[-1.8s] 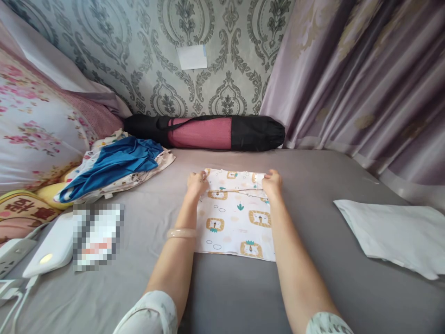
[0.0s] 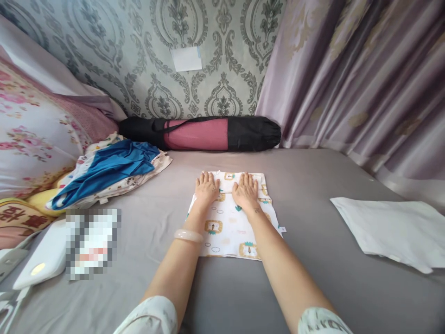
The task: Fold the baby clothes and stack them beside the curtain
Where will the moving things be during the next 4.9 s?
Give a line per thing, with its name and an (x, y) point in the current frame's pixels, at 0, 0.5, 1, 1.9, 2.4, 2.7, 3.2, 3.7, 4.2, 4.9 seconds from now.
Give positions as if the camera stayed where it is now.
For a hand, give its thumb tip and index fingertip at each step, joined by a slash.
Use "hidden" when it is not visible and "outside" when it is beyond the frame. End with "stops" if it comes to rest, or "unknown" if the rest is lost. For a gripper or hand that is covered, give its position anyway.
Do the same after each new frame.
left hand: (218, 181)/(211, 174) (212, 179)/(206, 173) (197, 172)/(194, 167) (194, 175)/(191, 171) (193, 175)/(190, 171) (193, 175)/(191, 170) (214, 181)/(216, 175) (222, 182)/(219, 175) (218, 181)/(212, 173) (201, 203)/(196, 197)
right hand: (236, 183)/(243, 174) (247, 181)/(254, 175) (236, 181)/(238, 172) (216, 181)/(222, 173) (202, 179)/(207, 170) (197, 180)/(200, 172) (222, 180)/(226, 172) (232, 180)/(239, 173) (246, 181)/(252, 174) (282, 217)/(277, 211)

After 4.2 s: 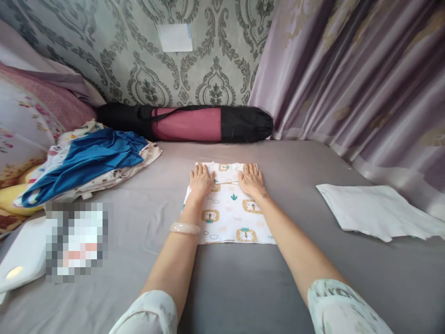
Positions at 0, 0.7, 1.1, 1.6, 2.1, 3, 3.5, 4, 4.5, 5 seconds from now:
white lion-print baby garment: (228, 203) (228, 204) (232, 211) (230, 212) (237, 233) (235, 204) (232, 196) (231, 196) (230, 198) (228, 199)
left hand: (213, 172)/(206, 165) (196, 194)/(191, 188) (197, 236)/(197, 219) (181, 232)/(192, 222) (181, 269)/(193, 256) (190, 194)/(194, 193) (193, 184)/(194, 181) (195, 181)/(193, 182) (226, 189)/(222, 174) (227, 193)/(223, 181)
right hand: (240, 172)/(246, 165) (275, 204)/(270, 199) (277, 247)/(264, 227) (282, 231)/(268, 226) (304, 258)/(285, 252) (276, 189)/(270, 189) (268, 179)/(267, 180) (266, 181)/(266, 182) (235, 189)/(233, 173) (230, 196)/(226, 183)

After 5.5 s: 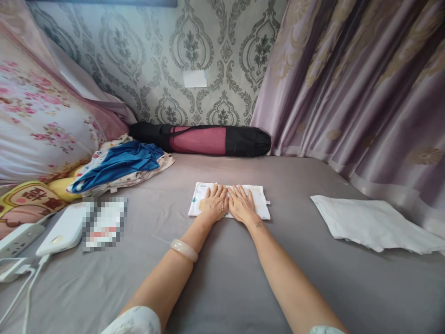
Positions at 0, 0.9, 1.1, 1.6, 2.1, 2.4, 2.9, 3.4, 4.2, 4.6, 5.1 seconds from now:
left hand: (228, 197)/(227, 188) (221, 194)/(214, 184) (220, 193)/(213, 184) (213, 191)/(204, 184) (215, 192)/(210, 186) (214, 189)/(211, 182) (212, 189)/(211, 182) (206, 187)/(208, 181) (190, 177)/(193, 175) (188, 175)/(193, 176) (220, 195)/(221, 187)
right hand: (231, 197)/(228, 187) (237, 195)/(239, 186) (238, 195)/(240, 186) (247, 192)/(254, 186) (245, 192)/(251, 185) (242, 195)/(243, 186) (230, 195)/(232, 187) (215, 196)/(218, 187) (200, 193)/(206, 184) (192, 197)/(193, 186) (226, 197)/(224, 187)

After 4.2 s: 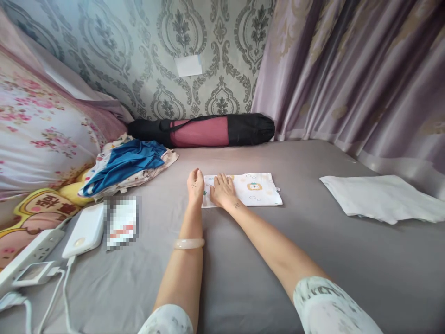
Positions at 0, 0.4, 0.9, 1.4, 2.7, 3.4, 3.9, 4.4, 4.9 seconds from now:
left hand: (199, 171)/(201, 168) (196, 168)/(201, 169) (230, 185)/(230, 177) (236, 188)/(234, 178) (233, 184)/(230, 174) (235, 185)/(233, 177) (228, 182)/(221, 176) (222, 180)/(223, 177) (217, 176)/(217, 173)
right hand: (210, 185)/(215, 176) (203, 190)/(202, 179) (236, 187)/(233, 177) (241, 186)/(240, 176) (249, 181)/(250, 171) (247, 183)/(246, 174) (255, 180)/(264, 174) (259, 179)/(255, 175) (265, 175)/(263, 174)

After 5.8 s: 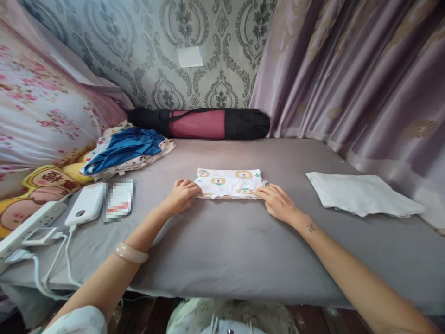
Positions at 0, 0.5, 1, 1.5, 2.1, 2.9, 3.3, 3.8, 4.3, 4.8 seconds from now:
left hand: (190, 196)/(201, 195) (227, 178)/(227, 173) (222, 179)/(219, 173) (215, 178)/(208, 172) (215, 177)/(208, 172) (228, 182)/(224, 174) (228, 181)/(227, 175) (212, 175)/(216, 167) (202, 172)/(205, 164) (186, 173)/(187, 163)
right hand: (268, 198)/(253, 195) (228, 182)/(227, 173) (236, 181)/(235, 173) (250, 179)/(251, 173) (247, 178)/(251, 172) (240, 180)/(242, 173) (236, 183)/(237, 174) (220, 179)/(227, 172) (209, 180)/(215, 172) (198, 179)/(204, 171)

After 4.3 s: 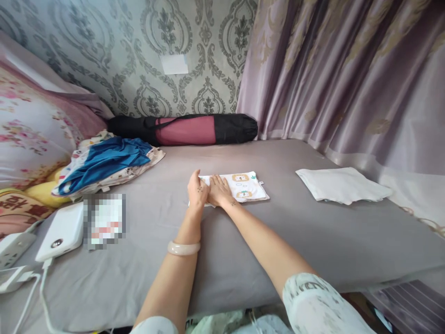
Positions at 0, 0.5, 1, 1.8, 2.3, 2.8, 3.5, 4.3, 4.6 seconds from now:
left hand: (199, 179)/(201, 170) (181, 182)/(182, 171) (180, 182)/(181, 170) (199, 179)/(202, 171) (215, 182)/(214, 177) (220, 185)/(217, 180) (216, 184)/(209, 179) (227, 188)/(221, 180) (217, 188)/(209, 181)
right hand: (206, 187)/(211, 177) (195, 186)/(200, 178) (190, 191)/(191, 178) (211, 186)/(213, 178) (224, 183)/(224, 176) (234, 181)/(233, 176) (243, 180)/(246, 175) (235, 185)/(235, 177) (244, 184)/(244, 176)

